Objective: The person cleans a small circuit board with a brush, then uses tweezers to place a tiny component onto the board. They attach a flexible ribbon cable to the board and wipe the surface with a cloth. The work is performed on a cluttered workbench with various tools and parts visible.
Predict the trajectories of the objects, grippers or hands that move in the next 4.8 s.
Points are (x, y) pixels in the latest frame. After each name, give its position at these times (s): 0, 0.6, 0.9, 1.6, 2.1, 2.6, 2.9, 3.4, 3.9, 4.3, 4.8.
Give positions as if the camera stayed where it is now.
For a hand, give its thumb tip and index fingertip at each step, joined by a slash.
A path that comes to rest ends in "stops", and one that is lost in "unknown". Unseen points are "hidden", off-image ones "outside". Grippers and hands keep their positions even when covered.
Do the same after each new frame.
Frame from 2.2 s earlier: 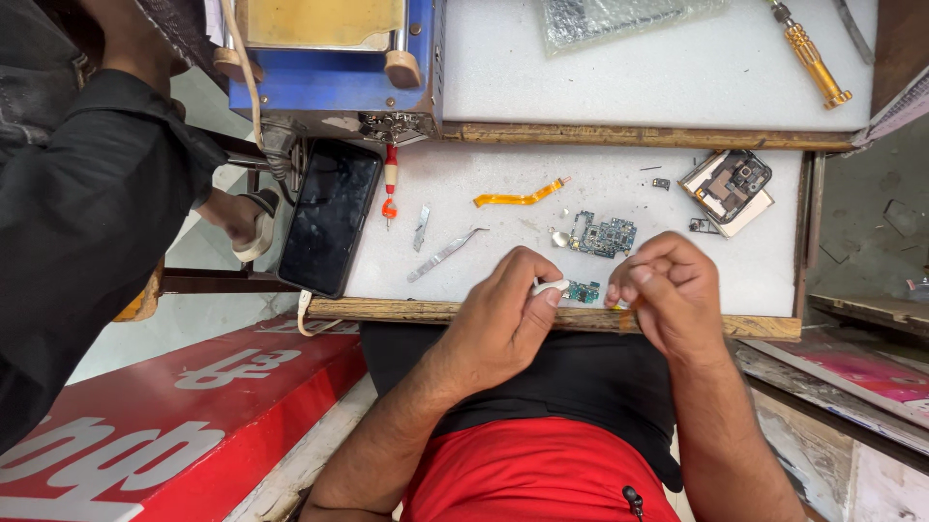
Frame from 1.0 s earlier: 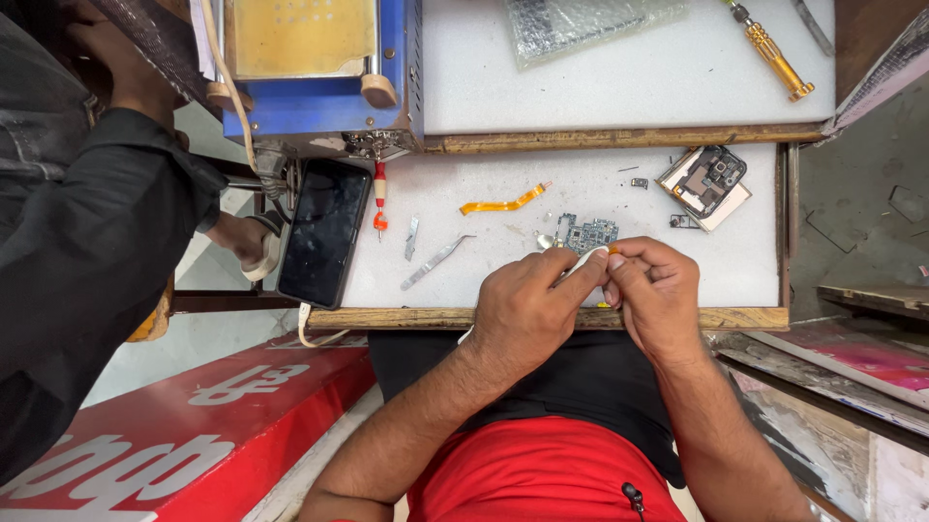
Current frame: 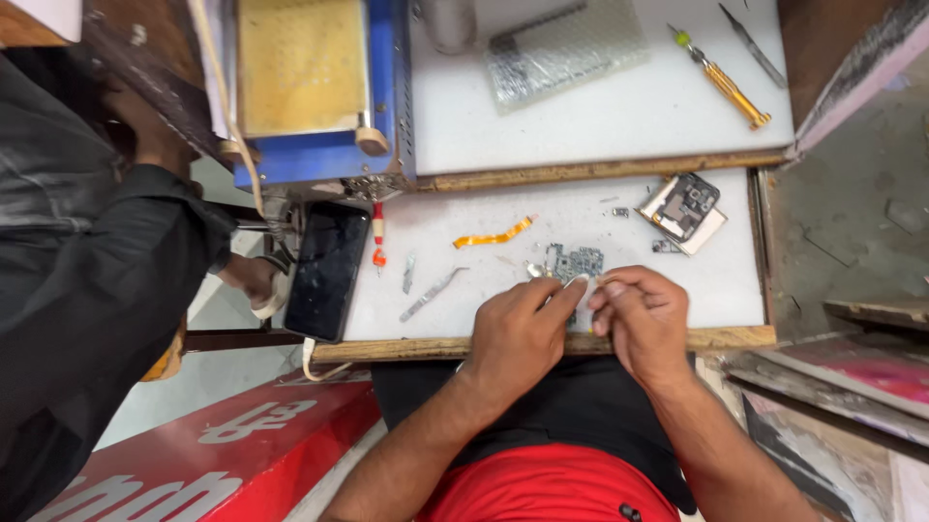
left hand: (560, 307)/(581, 279) (574, 302)/(587, 277) (580, 299)/(584, 286) (593, 298)/(592, 286) (601, 296)/(597, 279) (583, 296)/(587, 283) (588, 295)/(587, 283) (583, 302)/(582, 290) (575, 305)/(587, 285) (581, 307)/(590, 284) (586, 300)/(598, 279)
right hand: (605, 283)/(593, 277) (600, 270)/(583, 263) (604, 256)/(589, 258) (606, 235)/(592, 244) (609, 230)/(589, 238) (614, 228)/(594, 227) (607, 232)/(578, 232) (608, 246)/(584, 246) (609, 242)/(593, 259) (612, 244)/(593, 250) (623, 249)/(604, 251)

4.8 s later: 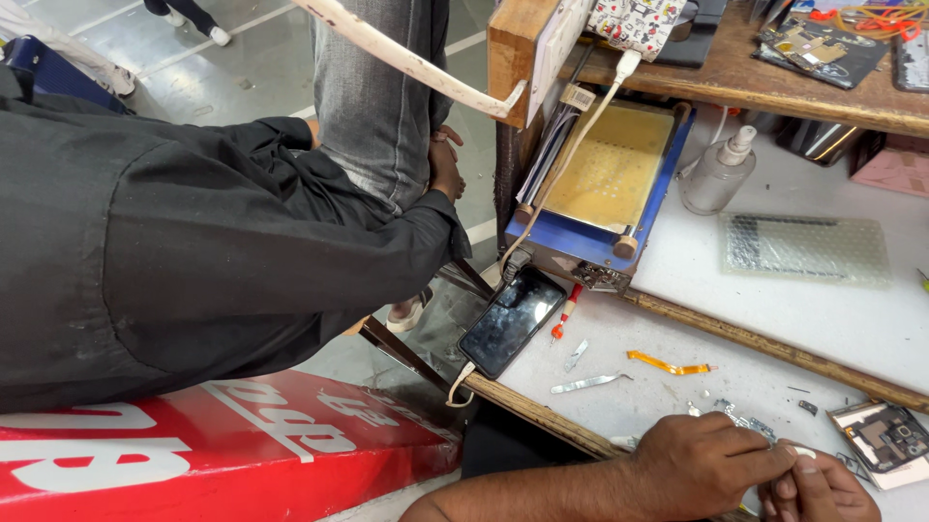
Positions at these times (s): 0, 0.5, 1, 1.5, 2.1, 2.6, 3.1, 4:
white toothbrush: (711, 447) (703, 450) (712, 445) (767, 290) stops
orange ribbon cable with white markings: hidden (805, 468) (788, 481) (770, 494) (715, 483) (723, 501) (732, 521) (721, 475)
left hand: (753, 467)/(777, 452) (738, 473)/(776, 456) (750, 460)/(785, 444) (818, 326)/(848, 315) (726, 512)/(720, 490) outside outside (712, 470)/(714, 478)
right hand: (798, 444)/(772, 436) (788, 456)/(775, 443) (780, 458)/(763, 449) (809, 436)/(790, 422) (722, 466)/(718, 445) outside (779, 521)/(740, 473) (786, 477)/(767, 467)

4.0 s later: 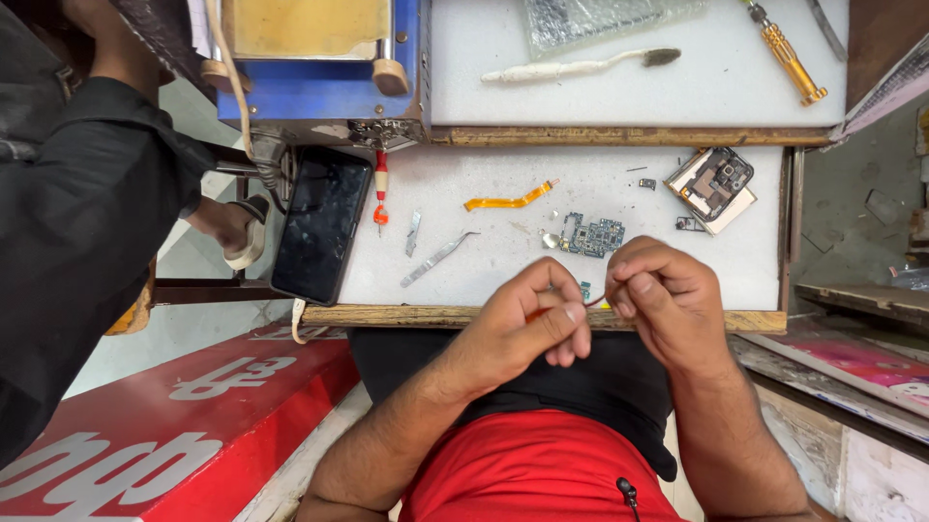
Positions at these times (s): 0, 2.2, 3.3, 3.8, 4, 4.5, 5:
orange ribbon cable with white markings: (584, 304) (488, 225) (539, 257) (544, 260) (548, 260) (556, 253) (565, 264)
phone main circuit board: (592, 235) (592, 235) (594, 236) (594, 232) (597, 225) (609, 224) (636, 217)
left hand: (573, 308)/(578, 311) (543, 245)/(536, 248) (539, 265)/(539, 275) (548, 267)/(549, 261) (547, 270)/(548, 254) (554, 258)/(557, 261) (566, 258)/(568, 267)
right hand: (640, 278)/(622, 273) (655, 254)/(631, 280) (611, 266)/(621, 225) (601, 257)/(604, 219) (606, 248)/(611, 212) (609, 225)/(617, 199) (637, 220)/(640, 203)

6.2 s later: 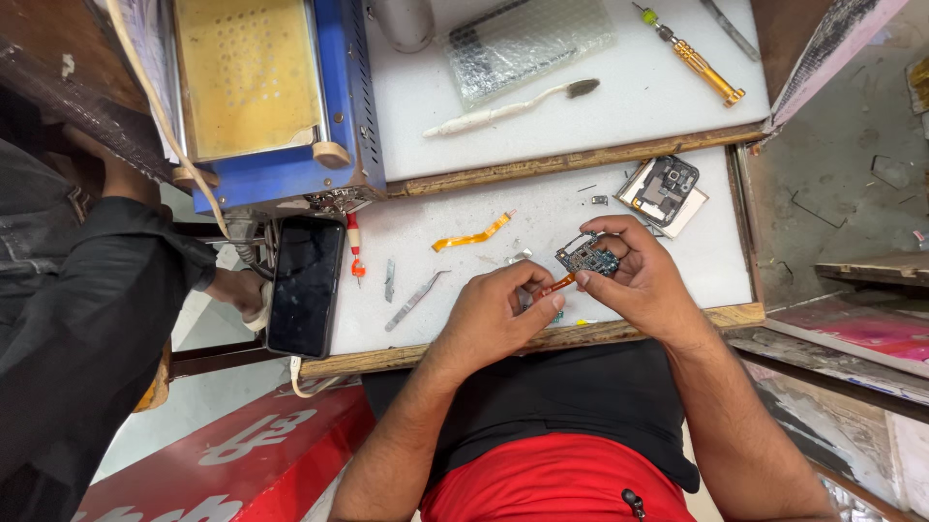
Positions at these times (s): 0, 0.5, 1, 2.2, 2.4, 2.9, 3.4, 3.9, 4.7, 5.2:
left hand: (558, 303)/(546, 299) (555, 292)/(553, 287) (555, 291)/(554, 286) (561, 291)/(553, 286) (558, 289)/(553, 282) (558, 291)/(554, 286) (555, 292)/(552, 291) (559, 291)/(555, 288) (560, 285)/(557, 277) (561, 285)/(556, 281)
right hand: (583, 279)/(584, 231) (585, 272)/(584, 236) (580, 278)/(582, 240) (559, 261)/(557, 214) (559, 263)/(558, 217) (561, 273)/(558, 228) (565, 278)/(562, 237) (567, 280)/(566, 241) (578, 281)/(573, 237) (576, 279)/(575, 238)

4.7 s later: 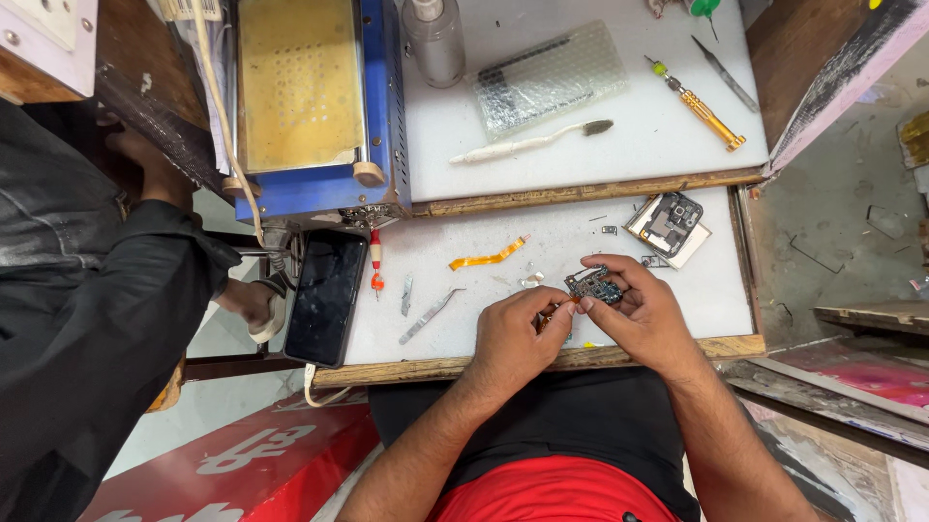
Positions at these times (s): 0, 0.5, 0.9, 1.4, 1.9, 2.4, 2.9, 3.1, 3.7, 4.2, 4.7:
orange ribbon cable with white markings: (553, 309) (553, 309) (554, 313) (554, 313) (534, 310) (523, 298) (539, 280) (545, 269) (552, 264) (563, 273) (555, 276)
phone main circuit board: (594, 286) (594, 288) (595, 289) (591, 288) (555, 264) (516, 239) (514, 222) (514, 214) (521, 212) (530, 215) (520, 252)
small green circuit board: (562, 335) (562, 335) (562, 335) (562, 335) (562, 335) (559, 337) (570, 310) (572, 305) (568, 306) (566, 307) (574, 308)
left hand: (570, 307)/(567, 300) (571, 307)/(566, 303) (573, 310)/(565, 308) (574, 312)/(569, 310) (534, 270)/(535, 263) (497, 246)/(500, 241) (506, 242)/(498, 227) (506, 236)/(498, 222) (516, 232)/(510, 218) (536, 241)/(530, 219) (567, 287)/(566, 272)
right hand: (587, 305)/(584, 263) (585, 304)/(585, 264) (587, 306)/(591, 259) (586, 309)/(591, 257) (595, 298)/(616, 229) (568, 345)/(573, 329) (583, 302)/(570, 297) (597, 296)/(573, 287) (585, 303)/(571, 288) (578, 295)/(562, 289) (577, 294)/(560, 290)

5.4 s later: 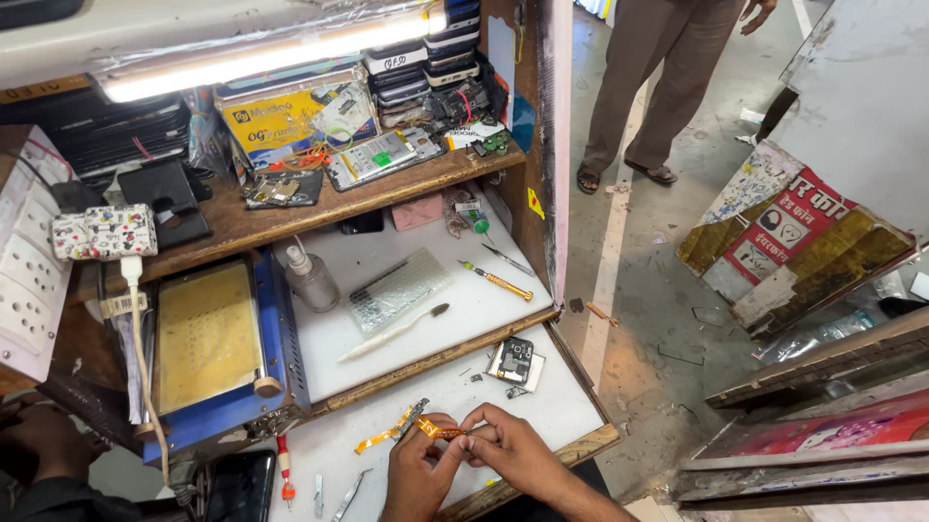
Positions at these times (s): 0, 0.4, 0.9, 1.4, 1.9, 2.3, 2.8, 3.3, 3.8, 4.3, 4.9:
orange ribbon cable with white markings: (441, 432) (441, 421) (428, 453) (447, 432) stops
phone main circuit board: (412, 421) (410, 407) (397, 415) (421, 391) stops
small green circuit board: (462, 451) (462, 452) (449, 487) (465, 471) stops
left hand: (462, 439)/(456, 430) (446, 427)/(439, 399) (408, 424)/(400, 407) (408, 449)/(398, 435) (416, 439)/(412, 436) (416, 439)/(422, 420) (411, 444)/(417, 429) (418, 451)/(422, 437) (453, 420)/(454, 415) (443, 451)/(432, 430) (429, 454)/(427, 450)
right hand: (463, 437)/(461, 436) (468, 440)/(464, 441) (465, 470)/(459, 458) (472, 459)/(468, 441) (447, 458)/(444, 442) (448, 450)/(449, 441) (449, 432)/(443, 422) (471, 416)/(468, 409) (492, 406)/(489, 400) (486, 410)/(481, 403) (474, 419)/(470, 415)

